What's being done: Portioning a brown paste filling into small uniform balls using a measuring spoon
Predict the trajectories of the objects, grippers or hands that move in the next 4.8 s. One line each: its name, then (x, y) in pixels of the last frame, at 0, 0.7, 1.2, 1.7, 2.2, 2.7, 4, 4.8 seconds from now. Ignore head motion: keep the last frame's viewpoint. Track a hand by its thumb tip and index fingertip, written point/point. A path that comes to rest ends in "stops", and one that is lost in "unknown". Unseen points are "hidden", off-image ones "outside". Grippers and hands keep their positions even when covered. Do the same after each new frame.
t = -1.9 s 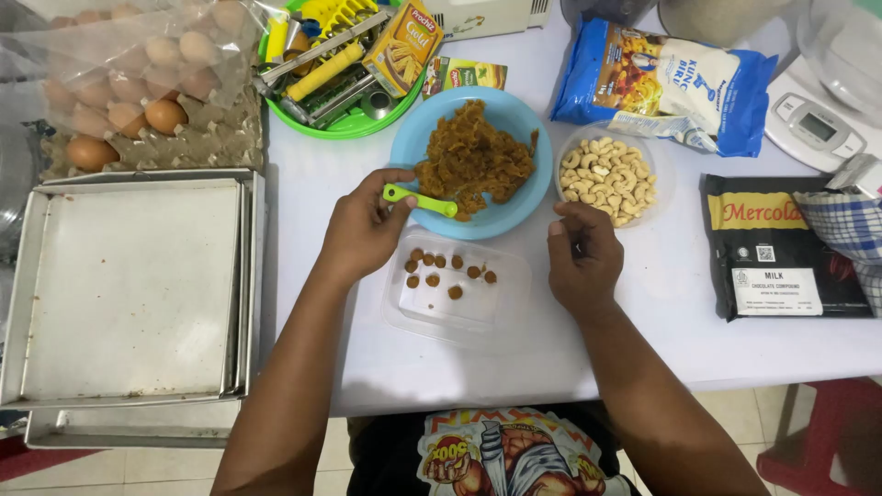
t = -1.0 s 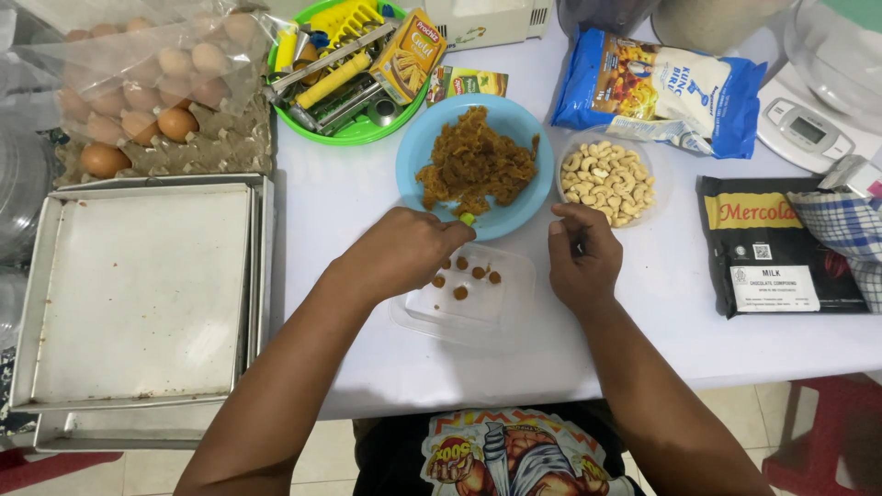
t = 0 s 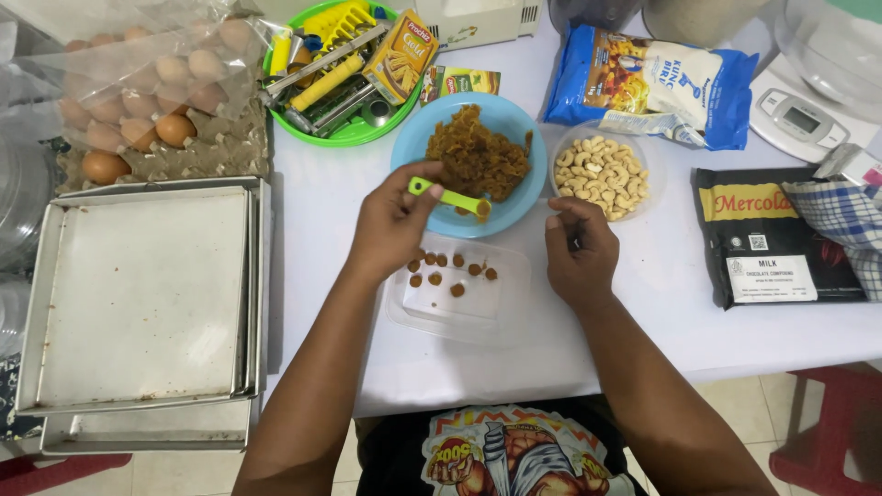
lime green measuring spoon: (451, 197) (420, 195) (414, 193) (414, 189) (418, 193) (422, 194) (425, 207) (429, 213)
left hand: (434, 193)/(439, 167) (398, 194)/(397, 172) (392, 194)/(389, 172) (393, 190)/(391, 169) (398, 195)/(395, 172) (401, 195)/(398, 174) (404, 203)/(403, 179) (408, 209)/(407, 182)
right hand: (557, 219)/(555, 206) (459, 214)/(459, 186) (458, 207)/(462, 199) (486, 184)/(476, 172) (461, 210)/(452, 189) (469, 214)/(463, 204) (465, 213)/(454, 171) (458, 208)/(450, 190)

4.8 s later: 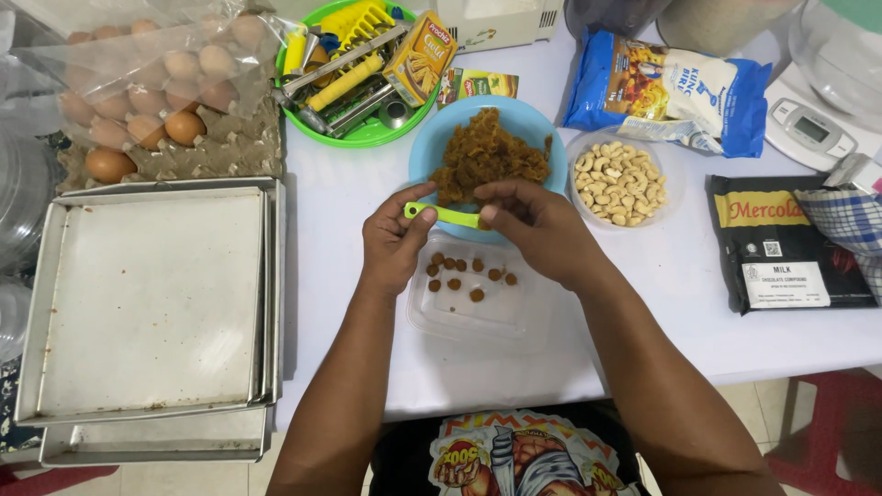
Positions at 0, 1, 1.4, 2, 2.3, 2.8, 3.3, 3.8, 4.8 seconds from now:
lime green measuring spoon: (452, 216) (450, 212) (446, 203) (473, 213) (484, 209) (483, 221) (465, 207) (436, 200) (439, 202)
left hand: (431, 213)/(430, 185) (428, 207)/(425, 179) (429, 208)/(416, 176) (448, 234)/(466, 229) (464, 227)/(479, 224) (458, 249)/(475, 238) (445, 204)/(453, 181) (416, 199)/(415, 174) (419, 203)/(415, 175)
right hand: (486, 212)/(477, 194) (488, 224)/(476, 208) (541, 202)/(533, 177) (561, 210)/(555, 196) (562, 213)/(556, 201) (562, 216)/(555, 205) (556, 220)/(546, 209) (508, 220)/(494, 197) (508, 224)/(499, 217)

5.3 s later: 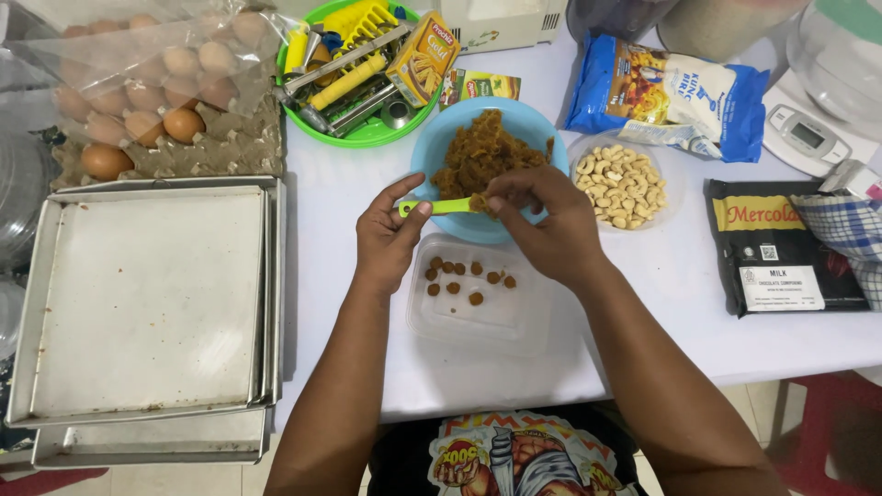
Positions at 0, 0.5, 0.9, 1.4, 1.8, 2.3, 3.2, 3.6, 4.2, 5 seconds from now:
left hand: (426, 207)/(421, 177) (426, 207)/(414, 171) (418, 204)/(405, 168) (419, 204)/(401, 166) (420, 205)/(402, 168) (423, 210)/(407, 169) (420, 207)/(401, 168) (415, 202)/(391, 165) (416, 202)/(395, 167) (422, 209)/(403, 170)
right hand: (496, 201)/(493, 184) (499, 206)/(477, 204) (502, 209)/(477, 193) (484, 207)/(482, 202) (497, 199)/(496, 198) (491, 212)/(472, 189) (485, 207)/(483, 198) (488, 216)/(478, 192) (477, 220)/(459, 202) (490, 207)/(487, 199)

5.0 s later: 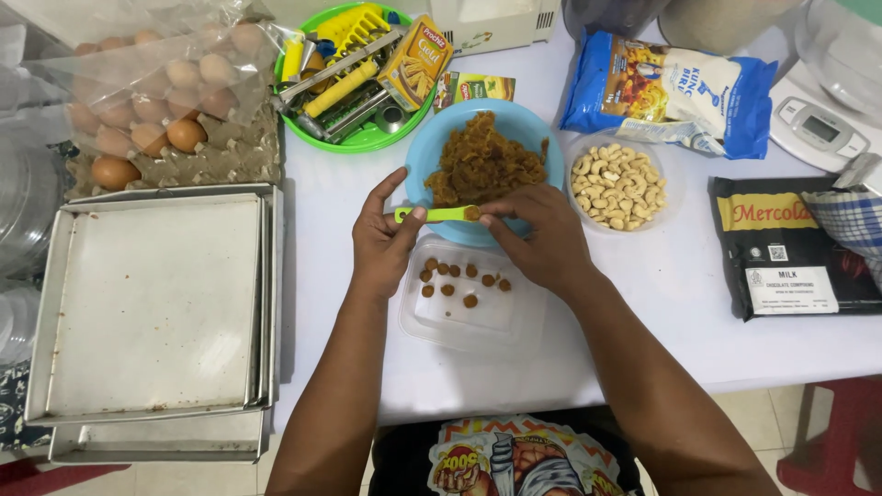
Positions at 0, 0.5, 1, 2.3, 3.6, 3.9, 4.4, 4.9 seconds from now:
right hand: (484, 214)/(481, 206) (490, 207)/(489, 200) (495, 206)/(490, 200) (498, 206)/(490, 198) (479, 216)/(466, 208) (479, 221)/(469, 213) (471, 222)/(449, 206) (477, 242)/(470, 223)

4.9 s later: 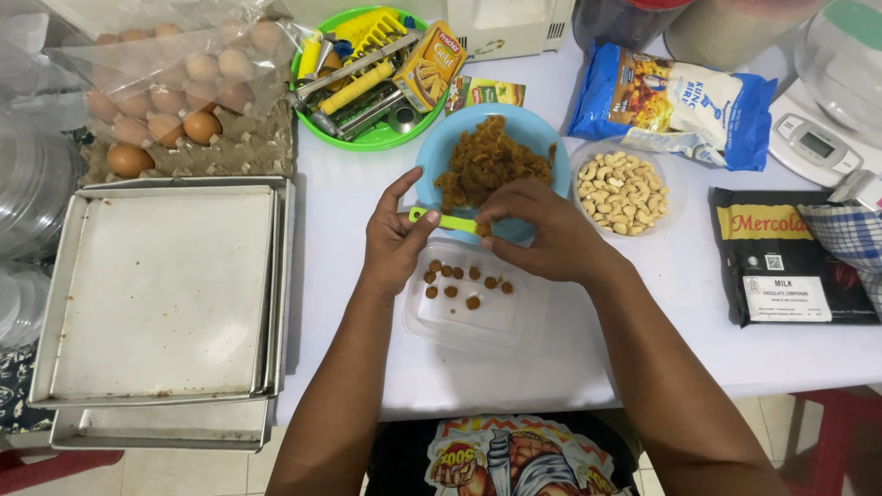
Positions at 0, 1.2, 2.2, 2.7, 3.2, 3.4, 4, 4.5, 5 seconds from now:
right hand: (485, 238)/(479, 219) (475, 228)/(468, 214) (481, 227)/(469, 219) (485, 227)/(473, 219) (492, 225)/(476, 218) (487, 227)/(472, 222) (485, 229)/(471, 214) (500, 217)/(486, 211) (486, 229)/(471, 215)

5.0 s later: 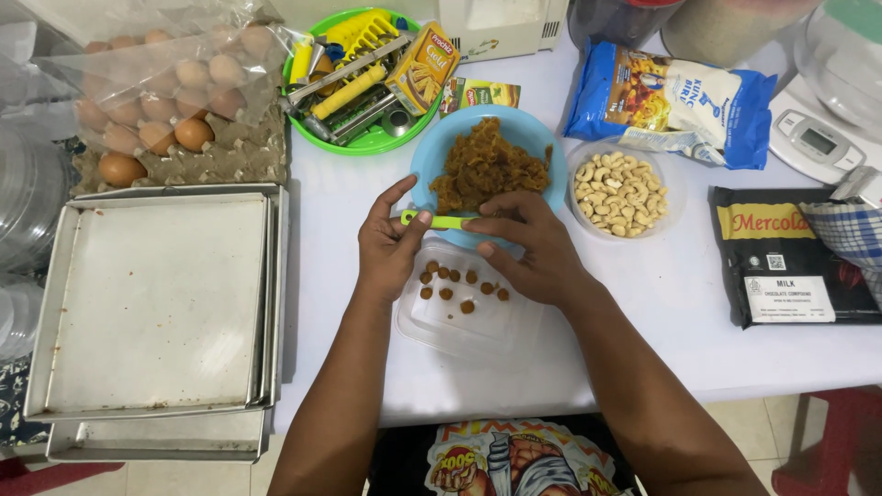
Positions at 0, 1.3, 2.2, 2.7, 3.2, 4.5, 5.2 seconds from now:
right hand: (483, 236)/(468, 221) (483, 236)/(471, 214) (477, 238)/(466, 212) (477, 238)/(470, 199) (477, 214)/(472, 199) (478, 233)/(474, 211) (471, 233)/(469, 214)

